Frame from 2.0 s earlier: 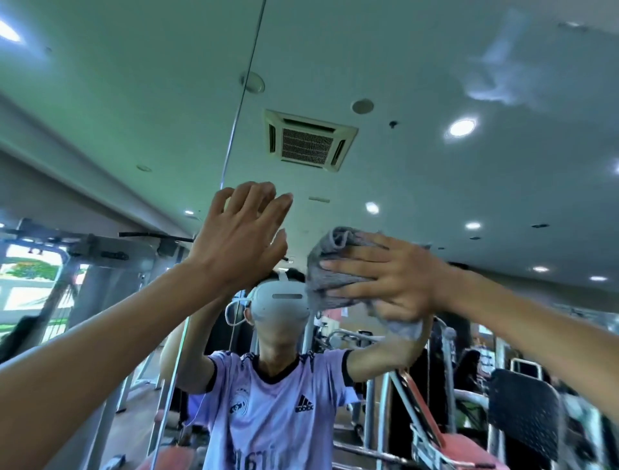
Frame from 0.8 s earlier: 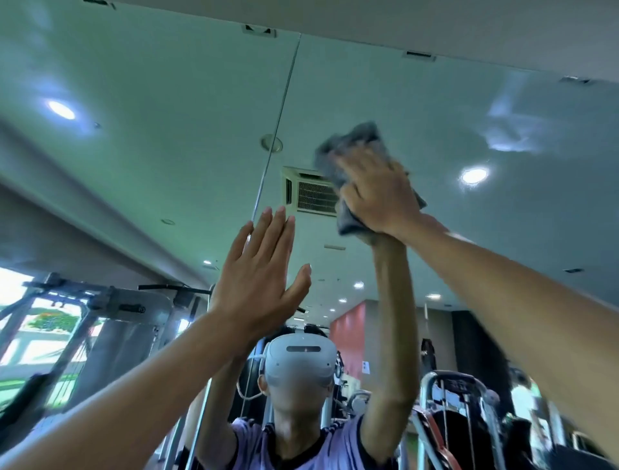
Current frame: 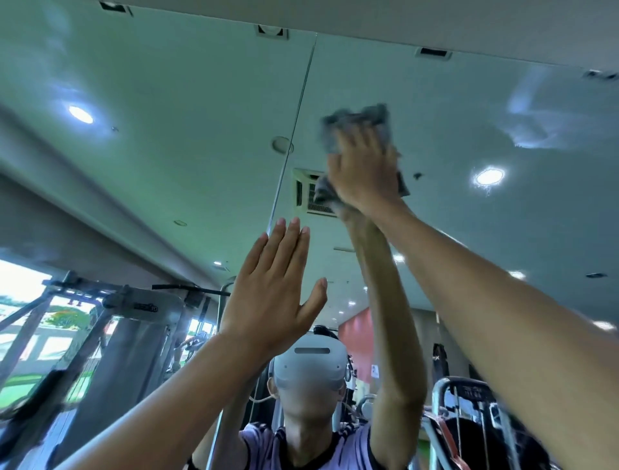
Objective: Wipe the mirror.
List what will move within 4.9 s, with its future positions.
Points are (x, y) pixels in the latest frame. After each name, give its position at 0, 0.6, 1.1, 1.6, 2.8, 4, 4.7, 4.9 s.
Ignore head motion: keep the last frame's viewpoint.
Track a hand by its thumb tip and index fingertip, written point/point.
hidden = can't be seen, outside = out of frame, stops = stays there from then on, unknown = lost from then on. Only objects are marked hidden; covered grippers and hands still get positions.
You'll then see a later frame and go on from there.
grey cloth: (360, 157) (314, 179) (351, 177) (338, 224) (333, 305) (295, 413) outside outside
left hand: (321, 276)/(299, 229) (312, 317)/(299, 265) (298, 352)/(283, 296) (285, 428)/(257, 368) outside outside outside outside
right hand: (331, 153)/(327, 126) (319, 187)/(286, 171) (339, 192)/(324, 164) (310, 241)/(303, 204) (313, 343)/(297, 293) (277, 459)/(251, 399) outside outside

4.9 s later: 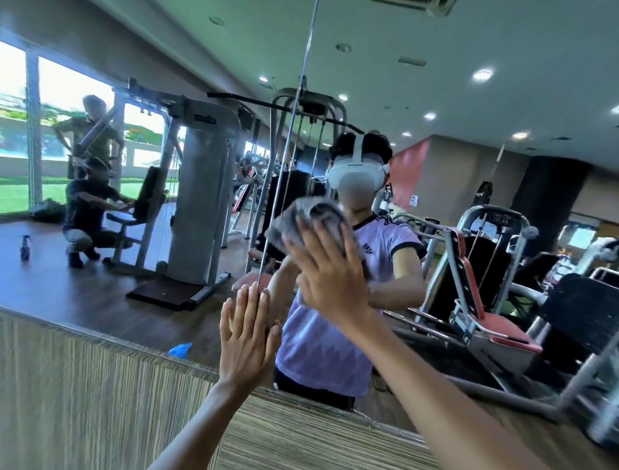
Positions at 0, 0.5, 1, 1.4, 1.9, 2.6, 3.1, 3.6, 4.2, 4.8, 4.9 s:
grey cloth: (314, 235) (293, 307) (288, 351) (276, 366) (275, 314) (326, 387) (310, 385) (286, 377) (277, 378) (337, 400) (355, 404)
left hand: (271, 322)/(258, 289) (255, 361)/(243, 326) (241, 387)/(225, 353) (232, 405)/(215, 368) (238, 413)/(214, 368) (228, 414)/(209, 374) (223, 416)/(211, 375) (216, 410)/(209, 379) (230, 391)/(210, 378) (278, 398)/(240, 384) (279, 400)/(241, 390)
right hand: (303, 277)/(282, 247) (298, 330)/(268, 316) (304, 344)/(285, 341) (291, 364)/(274, 362) (276, 332)/(255, 321) (323, 411)/(302, 395) (304, 413)/(289, 401) (286, 407)/(276, 398) (272, 402)/(263, 392) (332, 427)/(316, 408) (352, 432)/(333, 414)

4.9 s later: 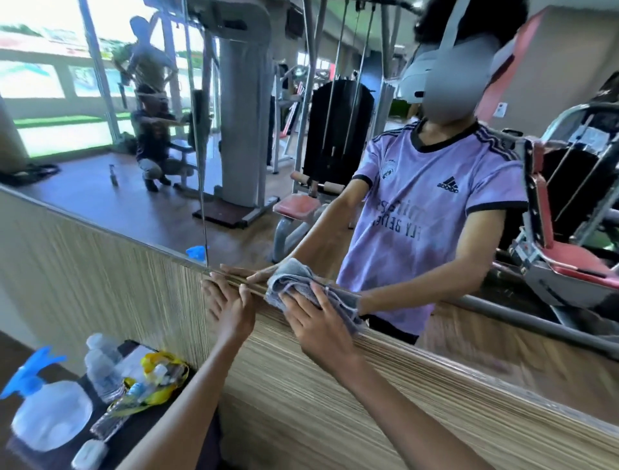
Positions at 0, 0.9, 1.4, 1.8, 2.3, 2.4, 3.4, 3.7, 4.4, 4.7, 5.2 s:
grey cloth: (309, 296) (425, 339) (331, 304) (284, 285) (405, 333) (439, 347) (573, 401) (594, 406) (566, 401) outside outside
left hand: (242, 285)/(210, 275) (276, 298)/(243, 292) (239, 284)/(209, 285) (212, 271)/(199, 277) (250, 290)/(227, 290) (268, 295)/(241, 294) (490, 405)/(482, 363) (495, 411)/(481, 365) (493, 415)/(470, 368) (514, 424)/(488, 370) (608, 449)/(576, 393)
right hand: (300, 316)/(288, 302) (421, 359)/(400, 342) (328, 326)/(317, 312) (277, 305)/(268, 290) unknown

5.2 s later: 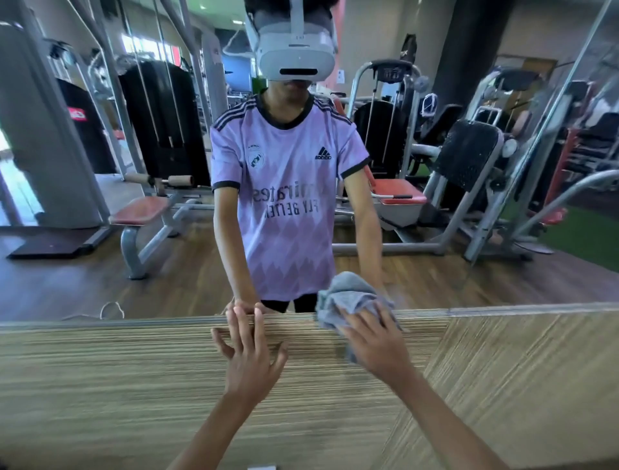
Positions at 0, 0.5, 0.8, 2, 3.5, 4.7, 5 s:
grey cloth: (354, 308) (421, 308) (465, 302) (455, 257) (414, 271) (552, 52) (592, 19)
left hand: (281, 335)/(253, 301) (359, 339)/(331, 304) (371, 347)/(350, 308) (351, 286)/(348, 256) (355, 261)/(352, 232) (409, 80)/outside outside
right hand: (353, 327)/(339, 315) (404, 327)/(398, 313) (460, 321)/(446, 310) (426, 265)/(436, 237) (399, 283)/(398, 257) (522, 39)/outside (583, 3)/outside

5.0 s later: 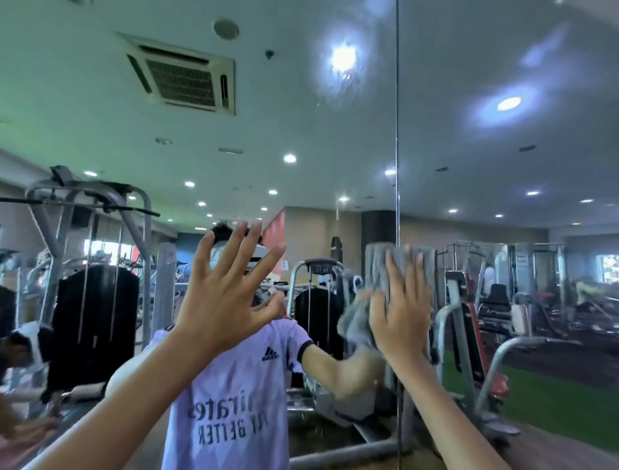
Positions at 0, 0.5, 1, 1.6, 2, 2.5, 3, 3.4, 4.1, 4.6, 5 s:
grey cloth: (391, 293) (386, 240) (373, 206) (355, 194) (333, 152) (361, 133) (369, 122) (379, 130) (335, 104) (385, 99) (400, 177)
left hand: (274, 286)/(272, 238) (273, 257)/(270, 213) (259, 190)/(247, 148) (265, 151)/(258, 108) (251, 141)/(254, 106) (256, 147)/(253, 109) (258, 155)/(251, 116) (259, 159)/(250, 120) (247, 124)/(243, 96) (253, 131)/(243, 98) (291, 215)/(275, 167)
right hand: (381, 285)/(393, 250) (375, 221)/(389, 193) (358, 189)/(368, 157) (340, 196)/(327, 159) (317, 151)/(305, 118) (353, 122)/(342, 91) (354, 106)/(357, 74) (362, 119)/(366, 87) (333, 90)/(318, 58) (368, 77)/(379, 52) (390, 169)/(399, 137)

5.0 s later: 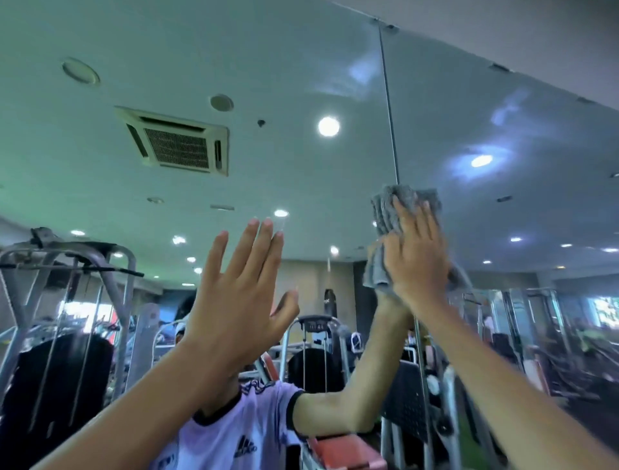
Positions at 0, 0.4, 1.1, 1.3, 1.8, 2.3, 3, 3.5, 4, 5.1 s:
grey cloth: (408, 238) (415, 356) outside outside outside (388, 255) (350, 202) (356, 148) (354, 123) (229, 98)
left hand: (289, 287)/(269, 232) (283, 384)/(271, 325) outside outside outside/(239, 425) (288, 287)/(278, 241) (286, 208)/(277, 174) (224, 193)/(225, 160) (125, 147)/(128, 99) (84, 153)/(103, 118)
right hand: (397, 230)/(402, 196) (397, 352)/(402, 306) outside outside outside (374, 241)/(352, 215) (343, 213)/(315, 188) (346, 136)/(338, 115) (339, 104)/(360, 99) (217, 81)/(215, 58)

